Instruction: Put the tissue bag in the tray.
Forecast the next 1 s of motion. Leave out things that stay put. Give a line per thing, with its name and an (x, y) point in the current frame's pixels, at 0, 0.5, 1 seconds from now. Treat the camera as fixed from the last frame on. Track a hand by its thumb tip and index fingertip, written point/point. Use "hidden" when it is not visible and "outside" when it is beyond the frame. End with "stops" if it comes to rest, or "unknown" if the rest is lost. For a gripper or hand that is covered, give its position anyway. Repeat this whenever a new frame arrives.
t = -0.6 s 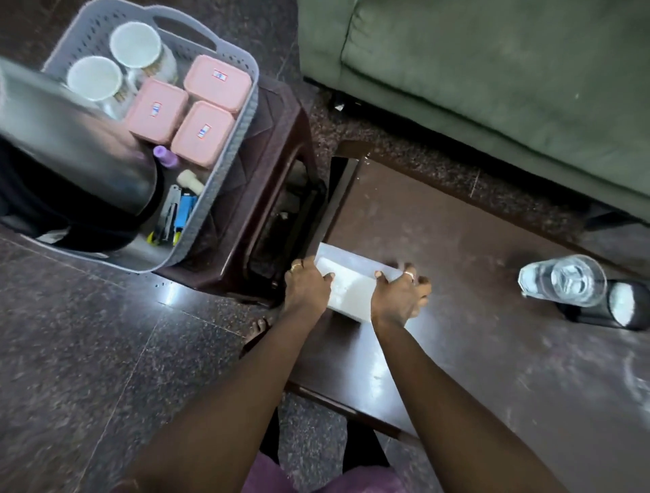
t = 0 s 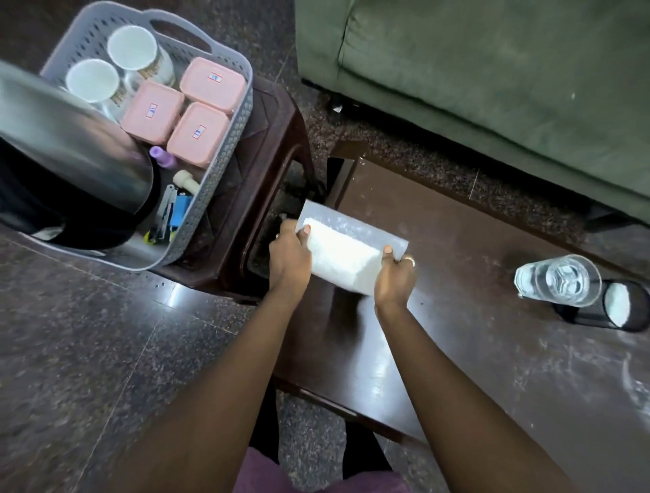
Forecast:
white tissue bag: (348, 250) (182, 88) (164, 83)
left hand: (301, 226)/(295, 226) (84, 31)/(77, 32) (148, 74)/(107, 51)
right hand: (391, 246)/(385, 261) (242, 114)/(247, 118) (208, 98)/(217, 99)

